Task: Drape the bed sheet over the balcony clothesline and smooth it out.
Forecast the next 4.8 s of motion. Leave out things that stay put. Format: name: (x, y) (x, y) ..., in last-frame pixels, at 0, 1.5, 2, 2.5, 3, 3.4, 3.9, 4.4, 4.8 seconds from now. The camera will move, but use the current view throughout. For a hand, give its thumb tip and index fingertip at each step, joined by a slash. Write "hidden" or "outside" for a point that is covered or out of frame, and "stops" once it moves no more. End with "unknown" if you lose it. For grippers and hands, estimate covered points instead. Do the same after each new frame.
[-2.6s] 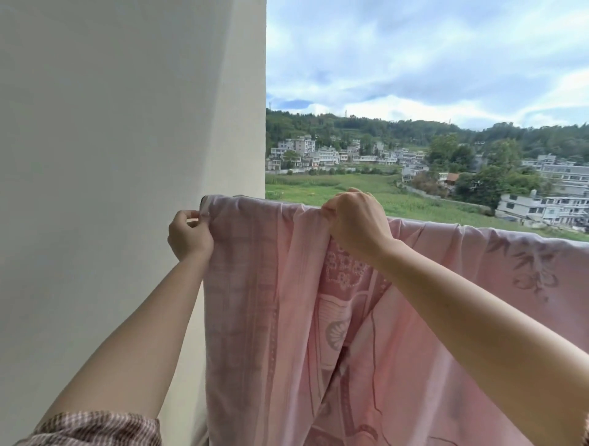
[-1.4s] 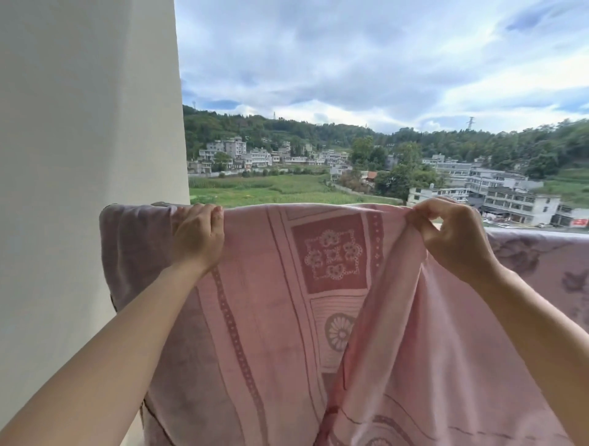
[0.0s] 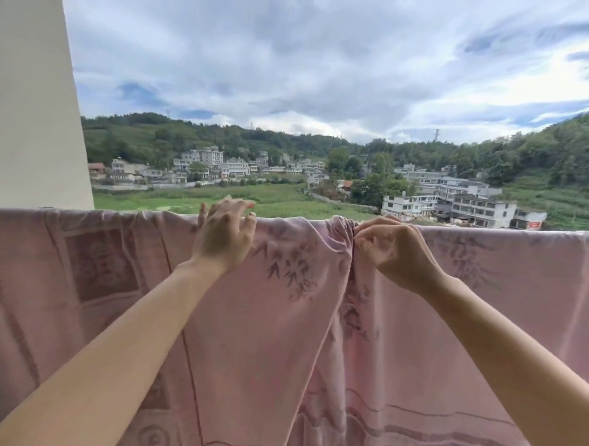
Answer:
pink patterned bed sheet: (304, 331) outside outside outside outside outside outside outside outside
left hand: (251, 212)/(252, 203) outside outside outside outside outside outside outside outside
right hand: (359, 243)/(354, 236) outside outside outside outside outside outside outside outside

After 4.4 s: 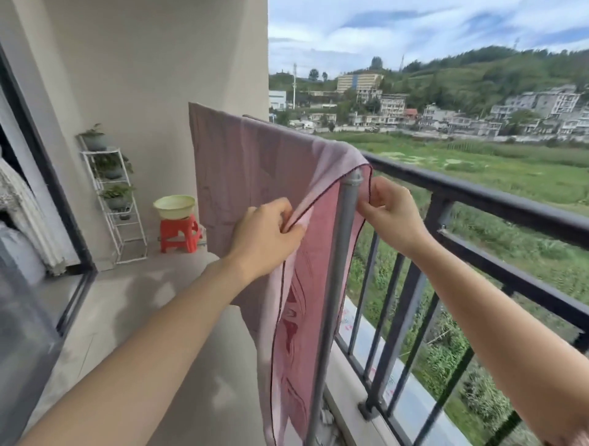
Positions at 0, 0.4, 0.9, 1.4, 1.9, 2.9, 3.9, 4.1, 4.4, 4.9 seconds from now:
pink patterned bed sheet: (262, 198) (269, 225) (284, 219) (278, 237) (312, 239) (312, 239) (198, 151) (193, 145) (195, 142) (203, 131)
left hand: (298, 223)/(280, 230) (336, 182)/(313, 217) (352, 241)/(309, 275) (272, 219)/(280, 218) (155, 194)/(163, 195) (185, 136)/(187, 129) (203, 121)/(206, 118) (199, 113)/(205, 106) (198, 113)/(201, 103) (193, 107)/(194, 101)
right hand: (354, 196)/(363, 209) (369, 215)/(368, 229) (387, 201)/(396, 223) (303, 133)/(302, 129) (194, 181)/(201, 176) (197, 120)/(200, 115) (202, 118)/(206, 121) (201, 108)/(206, 106) (201, 107)/(205, 105) (194, 102)/(197, 104)

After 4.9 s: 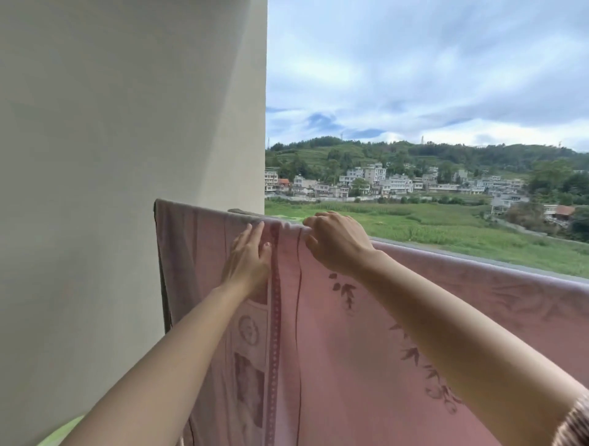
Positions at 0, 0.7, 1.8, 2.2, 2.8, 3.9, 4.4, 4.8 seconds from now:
pink patterned bed sheet: (377, 345) (235, 281) (179, 287) (182, 277) (181, 274) outside stops
left hand: (266, 241)/(260, 219) (158, 227)/(160, 226) (148, 272)/(148, 273) (146, 274)/(146, 280) (151, 293)/(150, 296) (267, 222)/(278, 203) outside unknown
right hand: (308, 230)/(313, 235) (191, 206)/(191, 215) (163, 201)/(168, 210) (154, 199)/(160, 206) (155, 196)/(153, 200) (310, 245)/(326, 237) unknown

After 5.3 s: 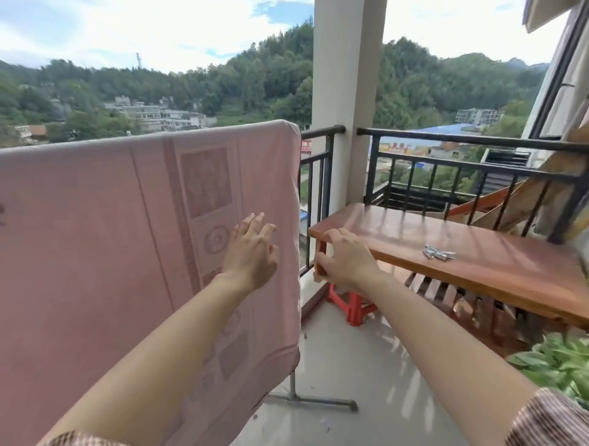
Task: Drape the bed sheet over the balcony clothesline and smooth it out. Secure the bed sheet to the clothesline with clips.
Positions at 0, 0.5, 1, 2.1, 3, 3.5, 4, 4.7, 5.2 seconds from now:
pink patterned bed sheet: (143, 276) (143, 276) (143, 276) (143, 276) (143, 276) (262, 217) (271, 218) (259, 220) (263, 203)
gray plastic clip: hidden hidden (434, 229) (409, 234) (312, 195) (310, 186) (312, 183) (309, 183) (313, 186)
left hand: (270, 243)/(274, 224) (363, 216)/(360, 207) (403, 234)/(400, 230) (396, 248)/(389, 244) (306, 194)/(298, 190) (291, 177)/(283, 178) (285, 173)/(294, 173) (290, 184)/(288, 185) (303, 183)/(300, 185)
right hand: (318, 252)/(325, 237) (387, 223)/(386, 218) (424, 237)/(426, 236) (406, 238)/(411, 238) (305, 200)/(308, 210) (300, 192)/(306, 196) (309, 192)/(300, 192) (302, 195)/(300, 194) (312, 203)/(303, 202)

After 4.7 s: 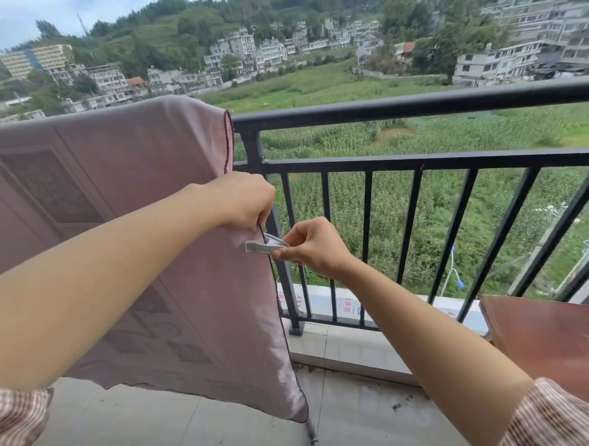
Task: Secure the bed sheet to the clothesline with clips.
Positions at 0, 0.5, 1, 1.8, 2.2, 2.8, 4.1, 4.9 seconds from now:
pink patterned bed sheet: (147, 257) (165, 238) (270, 372) (270, 372) (270, 372) (270, 372) (213, 280) (223, 275)
gray plastic clip: (267, 245) (278, 252) stops
gray plastic clip: outside outside outside outside outside (342, 367) (319, 347) (298, 344)
left hand: (251, 225)/(261, 223) (297, 235)/(306, 233) outside outside outside (295, 333)/(296, 324) (282, 316)/(287, 314) (290, 327)/(284, 328)
right hand: (270, 257)/(283, 251) (305, 280)/(318, 263) outside outside outside (341, 375)/(343, 374) (318, 352)/(321, 354) (301, 353)/(314, 350)

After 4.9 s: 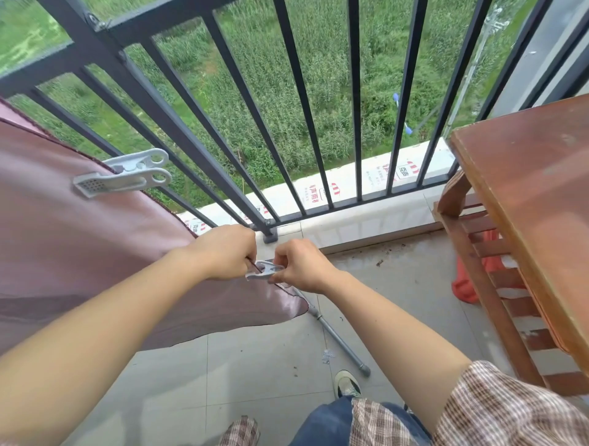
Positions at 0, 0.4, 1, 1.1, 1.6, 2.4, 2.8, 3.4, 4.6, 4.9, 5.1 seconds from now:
pink patterned bed sheet: (92, 244) (82, 244) (7, 195) stops
gray plastic clip: outside outside outside outside outside outside (412, 346) outside outside outside outside
left hand: (243, 260)/(238, 264) (247, 260)/(242, 263) (336, 305)/(348, 291) (386, 328)/(395, 311) outside outside (366, 378)/(338, 339) outside outside outside outside
right hand: (270, 281)/(284, 272) (265, 283)/(274, 272) (382, 313)/(382, 300) (438, 339)/(435, 324) outside outside (405, 360)/(422, 355) outside outside outside outside

